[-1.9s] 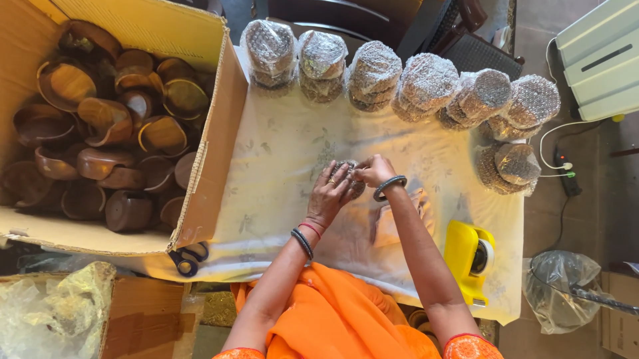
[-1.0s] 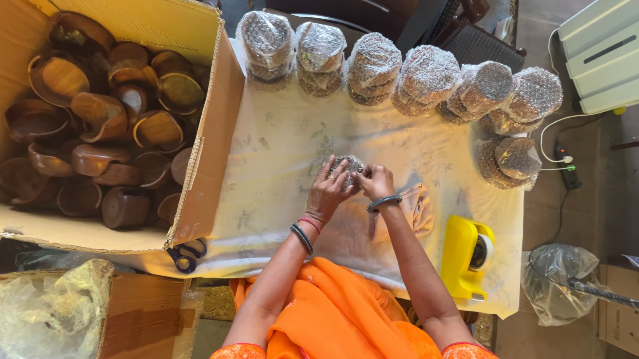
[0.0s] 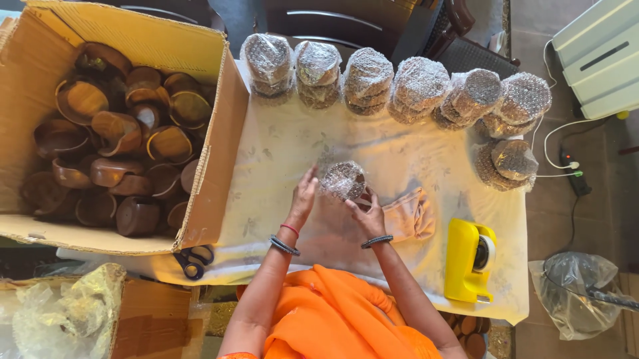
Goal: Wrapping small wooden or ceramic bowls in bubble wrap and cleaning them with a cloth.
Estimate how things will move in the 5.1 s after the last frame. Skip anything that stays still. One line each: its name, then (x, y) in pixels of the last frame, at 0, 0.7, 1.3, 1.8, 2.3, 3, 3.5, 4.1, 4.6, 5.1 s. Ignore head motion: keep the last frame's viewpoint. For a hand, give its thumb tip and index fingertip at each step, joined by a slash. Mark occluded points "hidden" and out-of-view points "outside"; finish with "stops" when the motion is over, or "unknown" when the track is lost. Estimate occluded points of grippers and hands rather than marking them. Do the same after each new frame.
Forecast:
bubble-wrapped bowl: (342, 182) (352, 179) (351, 177) (343, 182) (365, 199) (374, 185) (373, 185) (387, 179) (485, 141) (502, 132)
left hand: (314, 178)/(313, 164) (330, 194)/(325, 184) (326, 161)/(334, 169) (316, 159)/(346, 158) (350, 166)/(376, 172) (349, 175)/(351, 166) (348, 175)/(350, 171) (359, 162)/(371, 162) (446, 134)/(451, 134) (461, 136)/(457, 130)
right hand: (350, 199)/(365, 186) (376, 199)/(380, 190) (370, 192)/(372, 177) (364, 206)/(397, 173) (369, 231)/(388, 169) (362, 206)/(388, 165) (411, 213)/(409, 208) (398, 198)/(389, 194) (483, 161)/(473, 157) (491, 156)/(487, 161)

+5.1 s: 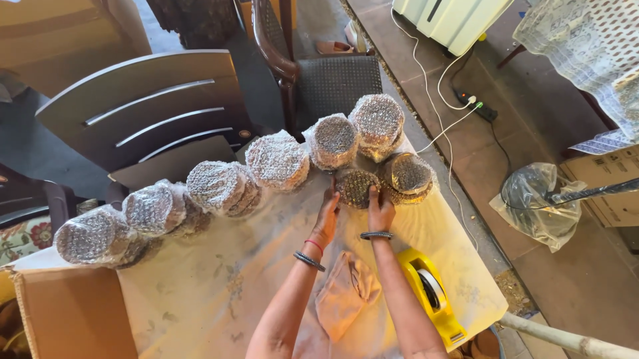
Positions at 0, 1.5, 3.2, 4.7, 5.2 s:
bubble-wrapped bowl: (356, 187) (360, 184) (317, 209) stops
pale pink cloth: (346, 295) (346, 295) (320, 283) (332, 276) (333, 280)
left hand: (334, 191)/(331, 178) (334, 186)/(332, 177) outside outside outside
right hand: (374, 187)/(376, 187) (382, 193)/(380, 192) (320, 304)/(316, 285) (323, 291)/(326, 286) (321, 294)/(327, 288)

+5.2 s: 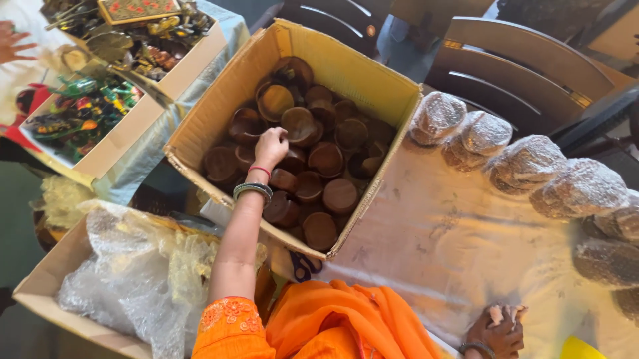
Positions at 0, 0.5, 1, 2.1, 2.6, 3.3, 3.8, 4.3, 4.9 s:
pale pink cloth: (506, 315) (502, 314) (484, 301) (476, 300) (486, 291) (462, 289) (446, 287) (465, 280) hidden
brown wooden bowl: (299, 125) (296, 132) (394, 185) (460, 278) (474, 272) (473, 274) (461, 263) (449, 262) (453, 269)
left hand: (285, 137)/(285, 132) (298, 141)/(296, 137) (382, 180)/(391, 178) (455, 234)/(451, 250) (473, 264)/(478, 262) (470, 278)/(477, 250) (461, 248)/(465, 259) (445, 236)/(461, 243) (451, 253)/(457, 245)
right hand: (494, 312)/(504, 314) (490, 309)/(503, 315) (481, 303)/(491, 303) (505, 285)/(485, 268) (502, 279)/(486, 272) (452, 285)/(463, 275) (440, 287)/(462, 268) (458, 291)/(463, 274) (447, 273)/(452, 259)

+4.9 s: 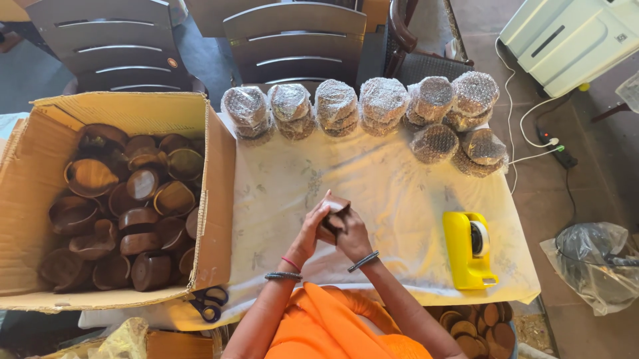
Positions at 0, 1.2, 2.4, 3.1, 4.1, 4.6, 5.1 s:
pale pink cloth: hidden (331, 229) (337, 206) (365, 206) (338, 222) (334, 220) (358, 204)
brown wooden bowl: (333, 214) (325, 201) (329, 221) (325, 210) (330, 220) (337, 207) (335, 208)
left hand: (324, 203)/(331, 193) (313, 193)/(332, 195) (329, 209)/(335, 195) (312, 198)/(333, 201) (326, 207)/(333, 197) (319, 199)/(330, 205) (339, 202)/(329, 188)
right hand: (335, 221)/(332, 206) (336, 230)/(333, 213) (335, 205)/(334, 195) (381, 190)/(377, 185) (328, 234)/(330, 222) (321, 232)/(330, 218) (347, 215)/(352, 201)

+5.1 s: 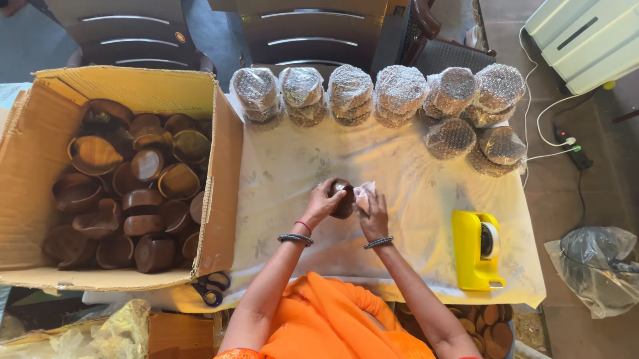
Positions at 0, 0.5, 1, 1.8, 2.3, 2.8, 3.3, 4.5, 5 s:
pale pink cloth: (364, 195) (360, 206) (356, 216) (388, 203) (374, 187) (384, 196) (367, 216) (352, 187) (360, 186)
brown wooden bowl: (340, 197) (345, 197) (340, 198) (353, 192) (360, 210) (357, 195) (353, 187) (348, 186) (347, 189)
left hand: (345, 192)/(335, 177) (347, 199)/(341, 180) (339, 194)/(333, 178) (335, 187)/(341, 182) (345, 202)/(355, 188) (345, 185)/(345, 174) (345, 179)/(351, 181) (341, 205)/(347, 198) (354, 211)/(350, 207)
right hand: (353, 206)/(358, 192) (344, 220)/(340, 200) (350, 231)/(349, 210) (384, 206)/(386, 199) (372, 186)/(362, 183) (372, 198)/(379, 182) (354, 222)/(366, 206) (346, 196)/(351, 180) (356, 187)/(360, 177)

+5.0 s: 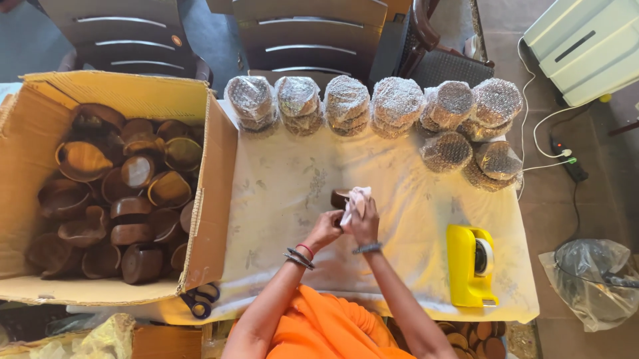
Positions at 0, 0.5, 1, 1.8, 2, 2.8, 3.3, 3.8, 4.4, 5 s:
pale pink cloth: (355, 202) (344, 190) (335, 208) (351, 216) (349, 208) (352, 211) (353, 220) (352, 192) (350, 198) (371, 189)
left hand: (348, 227)/(344, 223) (339, 222)/(341, 221) (334, 227)/(338, 227) (350, 223)/(354, 217) (345, 228)/(347, 226) (340, 236)/(336, 237) (344, 209)/(348, 209) (344, 225)/(348, 223) (344, 227)/(345, 224) (336, 212)/(340, 209)
right hand: (351, 203)/(355, 193) (342, 195)/(344, 177) (334, 214)/(332, 203) (348, 224)/(353, 206) (344, 214)/(348, 197) (347, 216)/(352, 200) (347, 227)/(353, 210) (349, 186)/(352, 184) (347, 201)/(351, 189) (363, 190)/(376, 177)

